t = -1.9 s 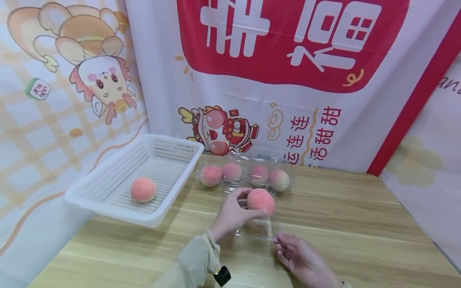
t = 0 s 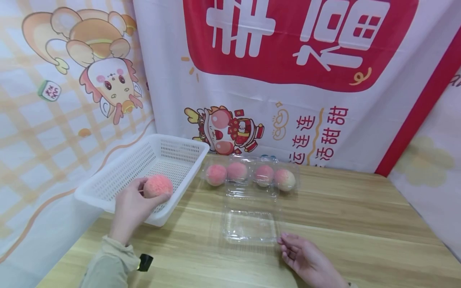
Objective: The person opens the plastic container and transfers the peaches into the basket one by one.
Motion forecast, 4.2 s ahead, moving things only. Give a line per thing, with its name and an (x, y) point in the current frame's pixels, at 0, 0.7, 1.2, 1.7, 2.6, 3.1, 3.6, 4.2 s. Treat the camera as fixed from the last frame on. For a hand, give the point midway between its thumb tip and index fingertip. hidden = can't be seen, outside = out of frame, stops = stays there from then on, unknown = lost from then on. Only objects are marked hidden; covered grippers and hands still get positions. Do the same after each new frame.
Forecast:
pink and cream peach: (158, 188) (159, 198) (157, 201) (155, 204) stops
clear plastic clamshell container: (251, 214) (251, 214) (246, 215) (245, 221) (243, 226) stops
left hand: (156, 186) (160, 188) (185, 185) (217, 200) (209, 212) (208, 216) (210, 214) (214, 217)
right hand: (278, 234) (278, 234) (273, 236) (271, 239) (277, 235) (280, 226) (278, 224) (274, 225)

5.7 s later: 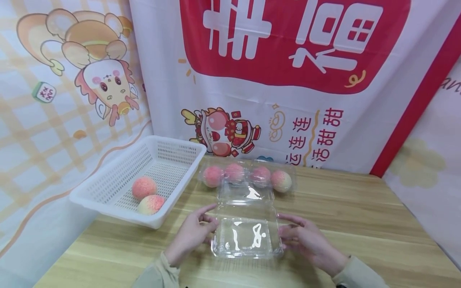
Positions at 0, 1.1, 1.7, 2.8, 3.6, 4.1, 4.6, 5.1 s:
clear plastic clamshell container: (246, 225) (271, 212) (278, 206) (314, 186) (329, 192) (328, 193) (337, 195) (337, 195)
left hand: (214, 212) (240, 194) (246, 190) (288, 172) (305, 192) (308, 196) (301, 195) (273, 195)
right hand: (274, 223) (300, 211) (306, 206) (340, 185) (357, 196) (357, 197) unknown

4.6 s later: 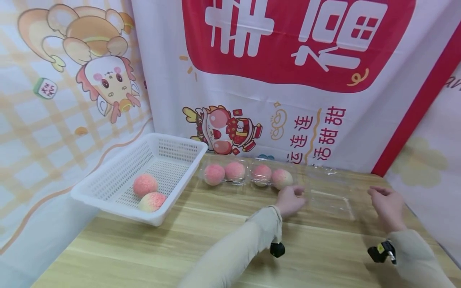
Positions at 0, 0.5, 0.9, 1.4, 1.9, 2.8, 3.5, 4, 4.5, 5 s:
clear plastic clamshell container: (272, 174) (272, 174) (272, 174) (272, 174) (275, 175) (278, 178) (280, 178) (282, 178) (285, 176) (282, 181)
pink peach: (262, 175) (262, 175) (262, 175) (262, 175) (262, 175) (266, 178) (268, 179) (270, 180) (272, 177) (269, 182)
cream peach with pink blush: (282, 179) (282, 179) (282, 179) (282, 179) (282, 179) (287, 183) (288, 183) (291, 183) (294, 179) (293, 185)
left hand: (301, 194) (274, 194) (260, 190) (257, 184) (256, 184) (253, 183) (255, 183) (256, 180) (257, 177) (252, 182)

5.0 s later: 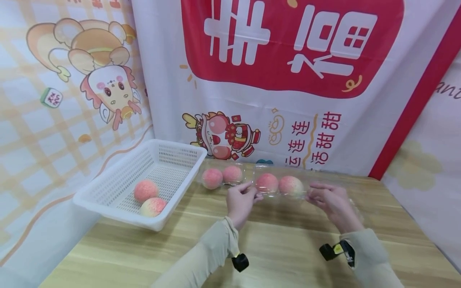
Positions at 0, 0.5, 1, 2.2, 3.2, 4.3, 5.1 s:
clear plastic clamshell container: (279, 183) (271, 194) (260, 206) (253, 217) stops
pink peach: (267, 185) (258, 194) (247, 206) (240, 218) stops
cream peach with pink blush: (291, 188) (284, 199) (273, 210) (266, 222) (265, 221) stops
left hand: (251, 185) (241, 194) (228, 206) (222, 217) (222, 216) (248, 220) (251, 223)
right hand: (305, 188) (298, 202) (288, 213) (280, 225) (280, 223) (278, 230) (277, 229)

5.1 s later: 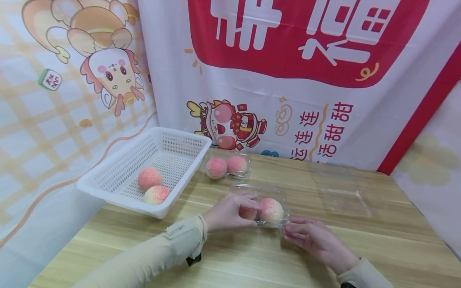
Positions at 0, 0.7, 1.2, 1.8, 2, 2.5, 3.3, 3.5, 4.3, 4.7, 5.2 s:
left hand: (257, 216) (257, 215) (256, 212) (253, 214) (253, 215) (253, 214) (254, 213) (255, 212) (254, 211) (252, 197) (253, 197)

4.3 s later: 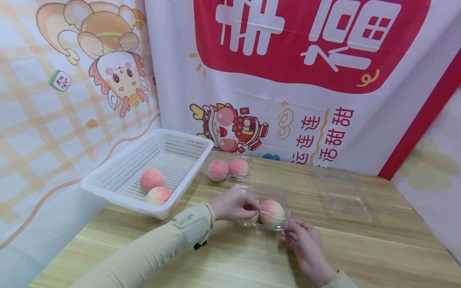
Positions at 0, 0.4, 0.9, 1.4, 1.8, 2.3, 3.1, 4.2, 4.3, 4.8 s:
left hand: (255, 213) (254, 198) (254, 198) (254, 199) (256, 193) (257, 179) (256, 164) (250, 207) (249, 209) (252, 213)
right hand: (283, 222) (282, 224) (281, 224) (281, 226) (280, 227) (281, 228) (282, 231) stops

